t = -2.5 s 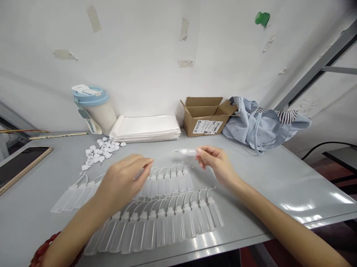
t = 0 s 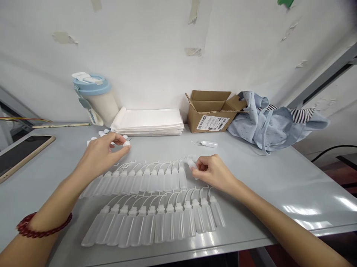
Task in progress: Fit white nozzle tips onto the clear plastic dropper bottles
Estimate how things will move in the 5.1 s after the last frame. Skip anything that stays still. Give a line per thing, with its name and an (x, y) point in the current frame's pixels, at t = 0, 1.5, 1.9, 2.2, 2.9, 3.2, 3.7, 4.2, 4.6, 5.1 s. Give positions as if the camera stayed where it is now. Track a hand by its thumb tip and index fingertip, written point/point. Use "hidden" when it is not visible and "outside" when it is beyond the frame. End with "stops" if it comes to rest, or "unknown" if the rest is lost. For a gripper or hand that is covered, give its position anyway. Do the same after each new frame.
clear plastic dropper bottle: (192, 165) (188, 193) (184, 185) (183, 181) (186, 175) (186, 177) (188, 177) (185, 176) stops
small white nozzle tip: (127, 144) (172, 171) (171, 177) (170, 177) (173, 174) (174, 177) (175, 177) (172, 175) (170, 174) (171, 178)
left hand: (129, 145)/(125, 145) (174, 175)/(173, 173) (174, 180)/(172, 180) (172, 179)/(170, 180) (173, 176)/(177, 177) (174, 179)/(180, 178) (176, 181)/(183, 177) (177, 179)/(179, 178) (174, 178)/(178, 176) (175, 176)/(175, 192)
right hand: (193, 169)/(202, 174) (188, 187)/(185, 194) (186, 182)/(183, 188) (184, 180)/(182, 183) (186, 168)/(188, 174) (186, 166)/(187, 173) (187, 165)/(188, 173) (190, 169)/(187, 171) (183, 178)/(182, 173) (184, 180)/(180, 174)

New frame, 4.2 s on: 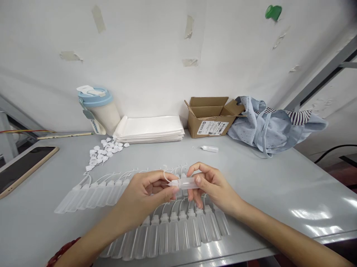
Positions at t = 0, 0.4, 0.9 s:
left hand: (179, 186)/(181, 185) (177, 185)/(180, 183) (177, 184)/(178, 200)
right hand: (192, 176)/(189, 178) (185, 185)/(184, 180) (186, 188)/(182, 181)

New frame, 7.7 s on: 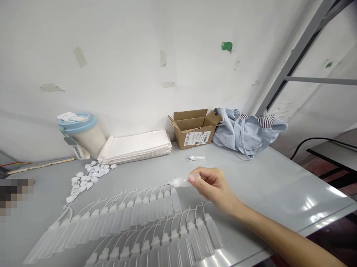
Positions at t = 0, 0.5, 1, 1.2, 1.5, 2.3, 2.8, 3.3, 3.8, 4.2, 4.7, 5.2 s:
clear plastic dropper bottle: (183, 182) (180, 183) (181, 183) (175, 191) (173, 195) (170, 205) (184, 172) (188, 161) (193, 166) stops
clear plastic dropper bottle: (175, 200) (175, 200) (175, 200) (175, 200) (175, 200) (175, 200) (175, 200) (175, 200) (175, 200) (175, 200) (177, 197) (180, 187)
small white nozzle tip: (175, 183) (172, 184) (172, 184) (167, 193) (163, 199) (160, 209) (175, 172) (180, 160) (187, 164) stops
small white nozzle tip: hidden hidden hidden hidden hidden hidden hidden hidden (97, 181) (104, 182) (109, 182) (126, 186)
right hand: (187, 175)/(194, 189) (186, 176)/(192, 189) (183, 180)/(189, 191) (180, 186)/(183, 196) (174, 196)/(174, 198) (169, 202)/(179, 214) (184, 173)/(186, 181) (190, 162)/(189, 160) (188, 168)/(188, 171) (172, 205)/(179, 200) (177, 200)/(182, 197) (179, 190)/(184, 191)

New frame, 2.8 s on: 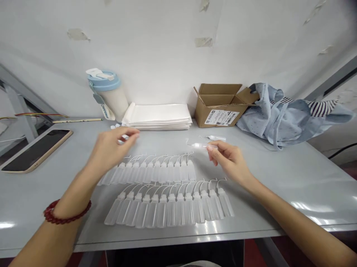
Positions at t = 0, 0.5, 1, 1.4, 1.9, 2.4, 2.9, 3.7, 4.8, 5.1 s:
clear plastic dropper bottle: (205, 147) (207, 138) (214, 144) (218, 143) stops
clear plastic dropper bottle: (191, 170) (191, 170) (191, 170) (191, 170) (194, 168) (198, 160) (189, 164) (185, 169) (189, 168) (191, 173)
small white nozzle tip: (196, 145) (200, 137) (207, 141) (210, 141) stops
small white nozzle tip: hidden hidden (123, 141) (129, 142) (134, 143) (149, 149) (175, 162) (176, 168) (179, 170) (181, 172)
left hand: (136, 135)/(137, 134) (118, 136)/(116, 135) (125, 139)/(122, 141) (131, 141)/(127, 143) (135, 143)/(132, 145) (151, 150)/(146, 152) (175, 165)/(175, 163) (178, 172)/(176, 172) (182, 175)/(180, 177) (184, 176)/(183, 186)
right hand: (208, 147)/(207, 155) (212, 139)/(210, 137) (210, 145)/(209, 147) (190, 173)/(196, 170) (194, 170)/(199, 169) (197, 163)/(201, 165) (193, 169)/(192, 165) (193, 175)/(191, 169) (202, 171)/(196, 173) (206, 179)/(198, 182)

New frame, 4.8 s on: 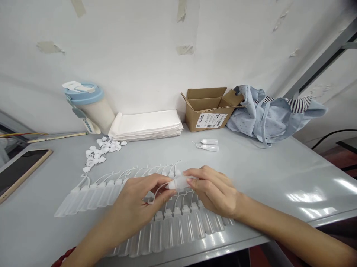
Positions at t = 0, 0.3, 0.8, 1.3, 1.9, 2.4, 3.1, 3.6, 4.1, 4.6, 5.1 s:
clear plastic dropper bottle: (182, 182) (184, 188) (183, 187) (181, 195) (191, 162) (192, 153) (198, 152) stops
clear plastic dropper bottle: (178, 182) (178, 182) (178, 182) (178, 182) (178, 182) (178, 182) (178, 182) (184, 180) (194, 165) (194, 185) (183, 182)
small white nozzle tip: (171, 185) (173, 188) (173, 188) (170, 195) (181, 163) (188, 149) (195, 146) stops
small white nozzle tip: hidden hidden hidden hidden hidden hidden (103, 160) (108, 158) (130, 156) (176, 172) (174, 182)
left hand: (175, 190)/(174, 191) (177, 191)/(178, 202) (176, 194)/(175, 194) (181, 196)/(174, 215) (168, 184)/(169, 190) (96, 153)/(93, 155) (103, 159)/(100, 159) (108, 158)/(105, 159) (131, 158)/(127, 158) (178, 174)/(176, 174) (177, 183)/(173, 190)
right hand: (196, 183)/(189, 186) (200, 192)/(192, 196) (192, 192)/(186, 184) (199, 204)/(189, 203) (192, 174)/(188, 168) (189, 169)/(181, 164) (185, 177)/(184, 180) (182, 180)/(190, 182) (191, 165)/(195, 169) (190, 178)/(190, 188) (185, 175)/(187, 188)

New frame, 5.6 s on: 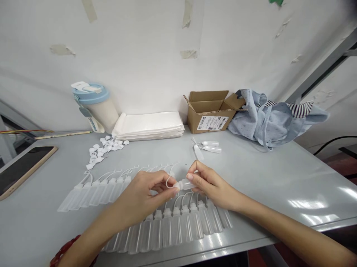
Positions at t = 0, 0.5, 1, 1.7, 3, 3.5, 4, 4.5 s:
clear plastic dropper bottle: (187, 184) (189, 182) (190, 177) (191, 176) (191, 179) (188, 181) (191, 175) (198, 147)
small white nozzle tip: (177, 186) (177, 185) (177, 182) (178, 182) (178, 184) (175, 186) (179, 178) (191, 146)
left hand: (179, 187)/(177, 194) (178, 184)/(175, 191) (177, 187)/(177, 182) (179, 188)/(180, 178) (179, 189)/(179, 194) (179, 190)/(169, 203) (170, 180)/(176, 175) (118, 147)/(120, 142)
right hand: (186, 174)/(191, 181) (185, 188)/(188, 181) (185, 177)/(189, 177) (187, 177)/(190, 175) (185, 184)/(189, 180) (184, 189)/(187, 182) (186, 175)/(192, 174) (198, 153)/(193, 154)

